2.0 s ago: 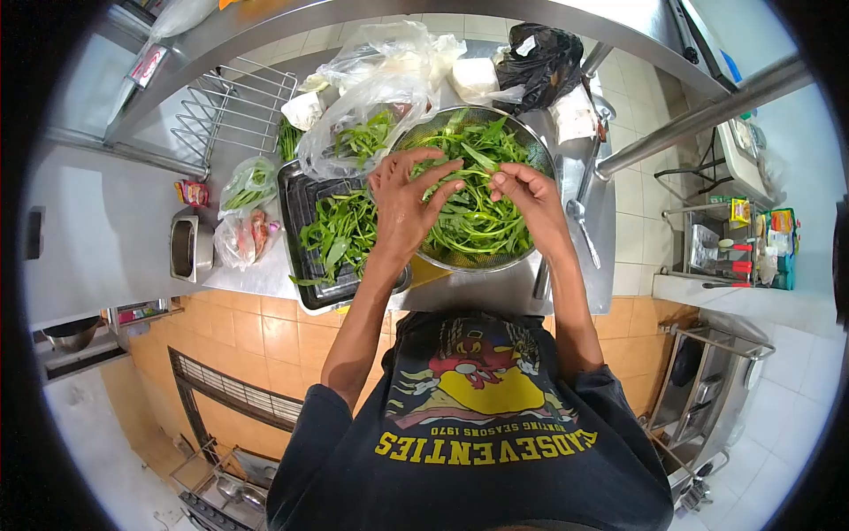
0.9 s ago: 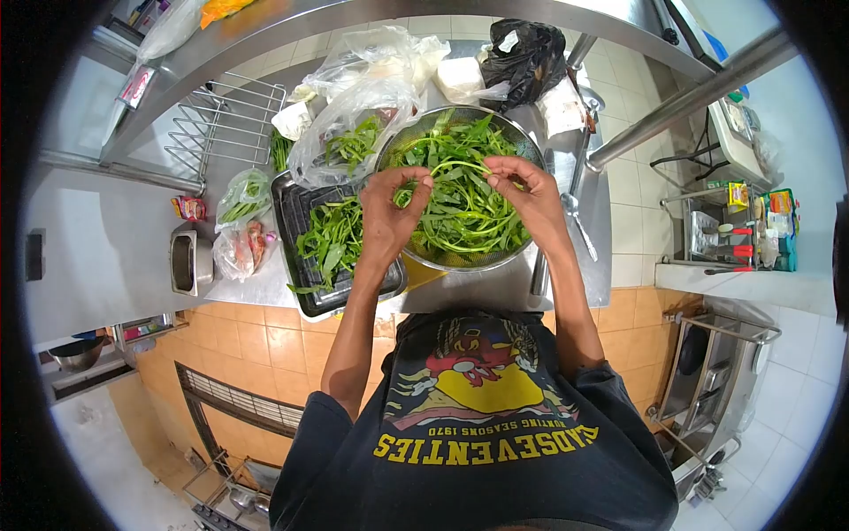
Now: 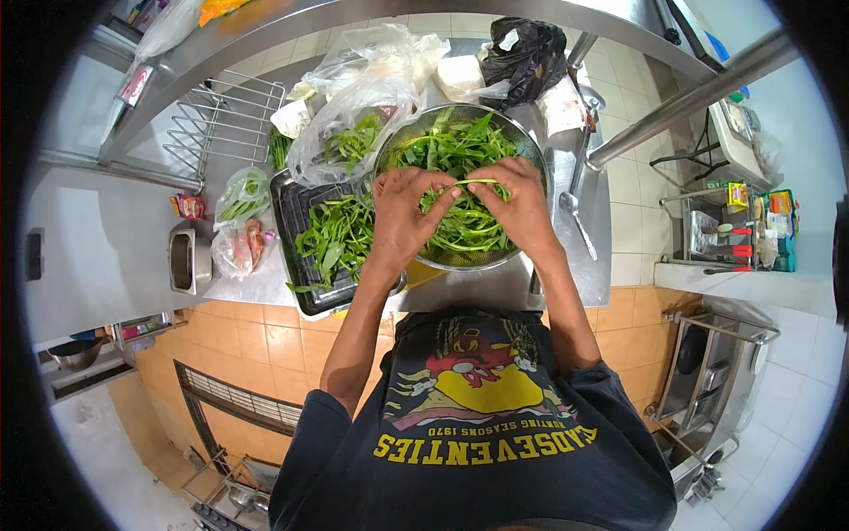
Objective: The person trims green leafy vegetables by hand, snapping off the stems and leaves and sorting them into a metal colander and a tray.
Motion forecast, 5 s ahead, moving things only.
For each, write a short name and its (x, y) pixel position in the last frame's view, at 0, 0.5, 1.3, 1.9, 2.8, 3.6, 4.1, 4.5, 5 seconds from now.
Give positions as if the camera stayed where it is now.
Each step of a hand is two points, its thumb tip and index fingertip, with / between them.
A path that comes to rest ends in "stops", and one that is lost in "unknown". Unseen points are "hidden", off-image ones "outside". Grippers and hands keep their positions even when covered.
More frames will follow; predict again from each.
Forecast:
thin green leafy stalk: (467, 182) (486, 182) (489, 168) (471, 152) (476, 157) (457, 178) (453, 172) stops
left hand: (454, 194)/(449, 185) (447, 191)/(444, 187) (336, 138)/(335, 120) (441, 172)/(443, 156) (432, 182)/(438, 161) (435, 180)/(438, 174) (450, 183)/(445, 180) stops
right hand: (475, 189)/(474, 181) (476, 185)/(475, 177) (504, 176)/(504, 167) (503, 160)/(498, 157) (505, 164)/(499, 159) (470, 196)/(471, 188) (476, 189)/(477, 185) (470, 186)/(472, 183) (464, 183)/(465, 176)

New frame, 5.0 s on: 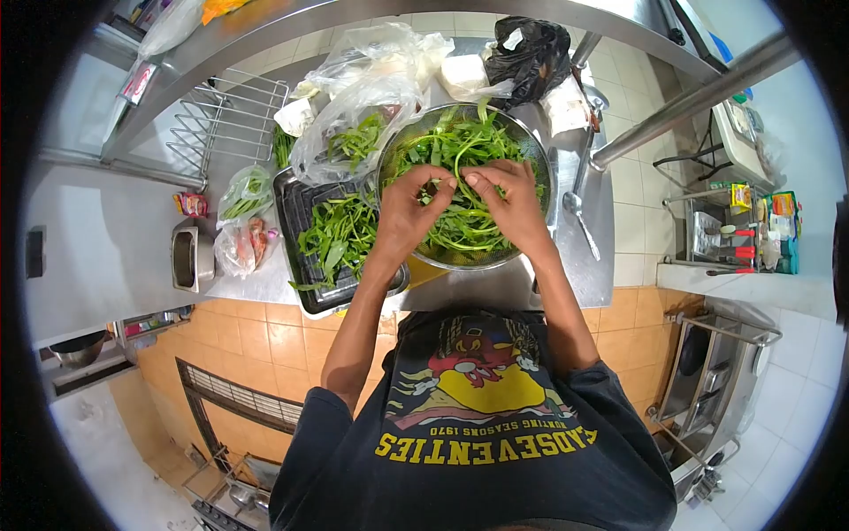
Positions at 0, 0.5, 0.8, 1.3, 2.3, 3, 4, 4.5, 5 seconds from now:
thin green leafy stalk: (459, 167) (494, 192) (501, 190) (494, 179) (467, 177) (500, 181) stops
small green leaf sprig: hidden hidden hidden hidden hidden hidden hidden (316, 120) (307, 166)
left hand: (451, 185)/(448, 181) (445, 185)/(442, 179) (353, 136)/(349, 119) (368, 136)/(367, 125) (460, 187)/(457, 175) (396, 149)/(399, 146) (363, 126)/(356, 115) (309, 122)/(317, 117) (299, 169)/(307, 164)
right hand: (467, 182)/(468, 175) (491, 165)/(487, 164) (496, 168)/(493, 170) (494, 175)/(485, 169) (478, 184)/(476, 173) (498, 175)/(498, 169) stops

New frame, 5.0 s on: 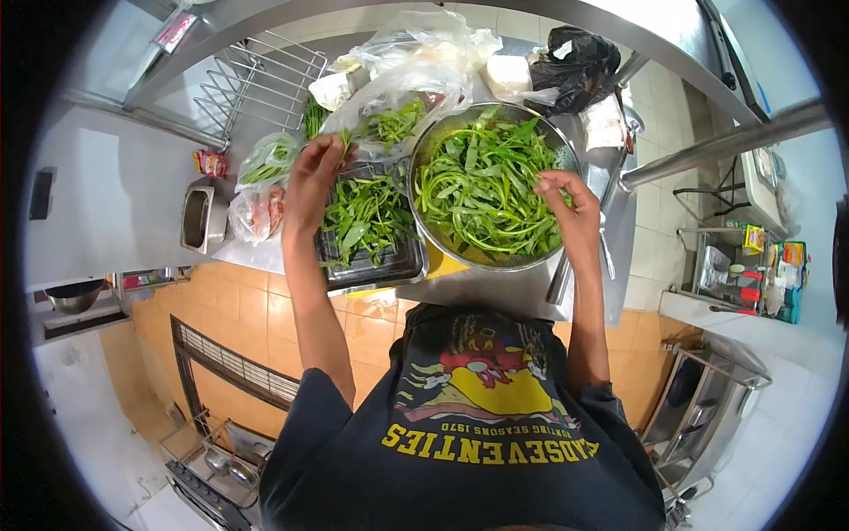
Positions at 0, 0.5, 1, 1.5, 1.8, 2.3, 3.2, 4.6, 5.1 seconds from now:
thin green leafy stalk: (536, 194) (533, 196) (531, 193) (526, 192) (523, 184) (527, 179) (537, 189) (505, 191) (504, 195)
small green leaf sprig: (345, 141) (350, 185) hidden hidden hidden hidden hidden hidden hidden
left hand: (336, 143)/(344, 139) (349, 179)/(337, 175) (485, 183)/(492, 181) (512, 206)/(516, 208) (511, 210)/(516, 209) (501, 215)/(501, 204) (379, 117)/(378, 107) (497, 198)/(493, 189) (497, 194)/(497, 193)
right hand: (543, 184)/(540, 178) (556, 170)/(553, 166) (550, 169)/(545, 164) (548, 171)/(542, 164) (551, 166)/(547, 162) (570, 161)/(569, 155) (562, 168)/(560, 163) (515, 196)/(518, 190) (511, 196)/(515, 190)

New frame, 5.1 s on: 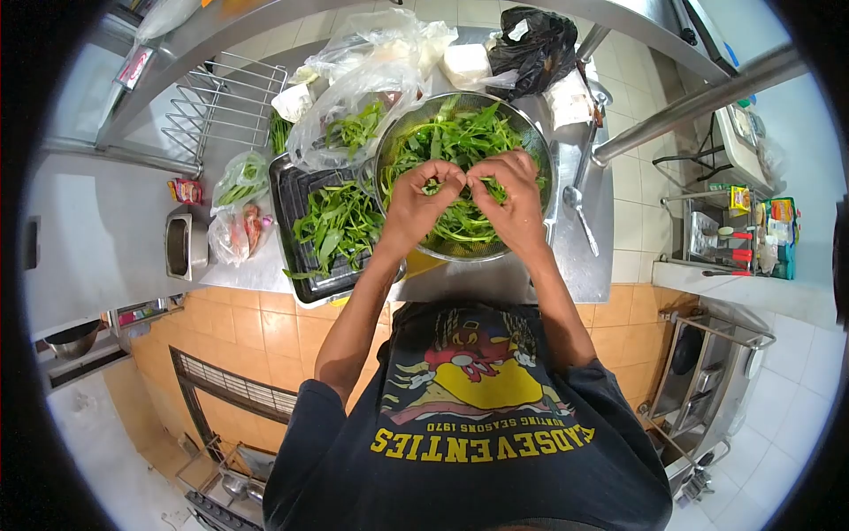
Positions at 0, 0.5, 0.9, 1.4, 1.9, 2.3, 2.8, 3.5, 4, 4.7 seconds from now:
thin green leafy stalk: (467, 183) (497, 180) (471, 181) (483, 182) hidden hidden hidden hidden hidden hidden
thick green leafy stalk: hidden hidden hidden hidden hidden (470, 137) (459, 169) (460, 175) (479, 181) (495, 177)
left hand: (460, 184)/(460, 182) (340, 187)/(338, 179) (394, 187)/(392, 174) (394, 181)/(389, 168) (330, 200)/(322, 187) (431, 179)/(428, 163) (457, 167)/(457, 162) (457, 186)/(450, 178) (424, 175)/(427, 165) (352, 114)/(344, 101)
right hand: (474, 183)/(477, 177) (497, 170)/(499, 162) (484, 169)/(484, 161) (487, 181)/(488, 172) (496, 210)/(496, 204) (497, 168)/(498, 165) (471, 181)/(471, 171) (467, 187)/(466, 181) (481, 187)/(482, 182) (499, 166)/(500, 160)

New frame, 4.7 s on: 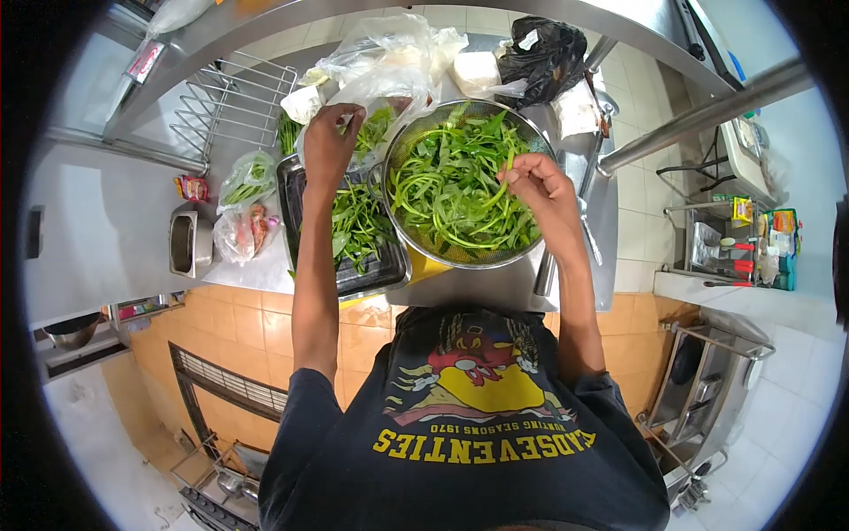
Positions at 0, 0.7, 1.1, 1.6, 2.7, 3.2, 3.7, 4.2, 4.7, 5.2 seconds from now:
thick green leafy stalk: (504, 186) (506, 138) (476, 129) (465, 141) (480, 169) (478, 162) (481, 160) (484, 162) (494, 149) (486, 158)
left hand: (363, 118)/(356, 105) (476, 167)/(474, 157) (468, 165)/(469, 156) (442, 157)/(437, 148) (480, 182)/(477, 158) (475, 183)/(475, 171) (481, 195)/(478, 189) (479, 194)/(473, 186) (452, 173)/(451, 173) (464, 158)/(460, 160)
right hand: (509, 175)/(510, 169) (561, 129)/(548, 112) (504, 155)/(494, 150) (501, 179)/(497, 174) (500, 176)/(493, 164) (495, 183)/(491, 180) (492, 184)/(486, 182) (488, 187)/(483, 183) (502, 182)/(491, 180) (497, 186)/(489, 181)

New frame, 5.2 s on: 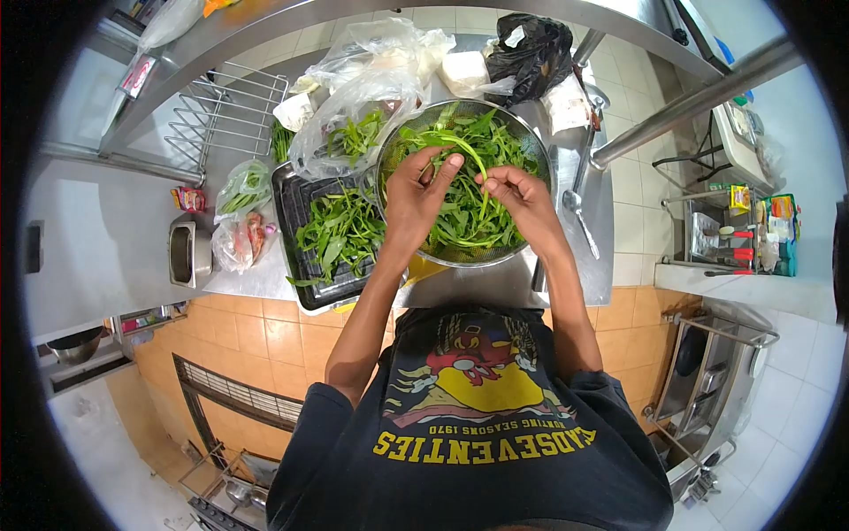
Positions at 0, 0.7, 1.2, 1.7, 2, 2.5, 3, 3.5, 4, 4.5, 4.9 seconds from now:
thick green leafy stalk: (475, 157) (468, 162) (502, 190) (494, 166) (495, 165) (492, 164) (491, 161) (477, 151) (470, 163) (479, 146) (493, 150)
short green stem piece: hidden hidden (437, 164) (342, 89) hidden hidden hidden hidden hidden hidden hidden
left hand: (452, 158)/(449, 159) (472, 172)/(471, 174) (438, 177)/(437, 178) (346, 104)/(344, 103) (359, 105)/(348, 117) (341, 88)/(358, 99) (338, 112)/(334, 89) (410, 133)/(430, 133) (446, 166)/(447, 146) (448, 165)/(442, 149) (458, 187)/(454, 180)
right hand: (487, 184)/(479, 179) (480, 178)/(477, 178) (501, 166)/(491, 168) (508, 171)/(499, 174) (508, 172)/(500, 175) (506, 174)/(499, 178) (505, 171)/(498, 174) (502, 165)/(495, 164) (496, 169)/(494, 162) (498, 163)/(492, 161) (497, 161)/(492, 162)

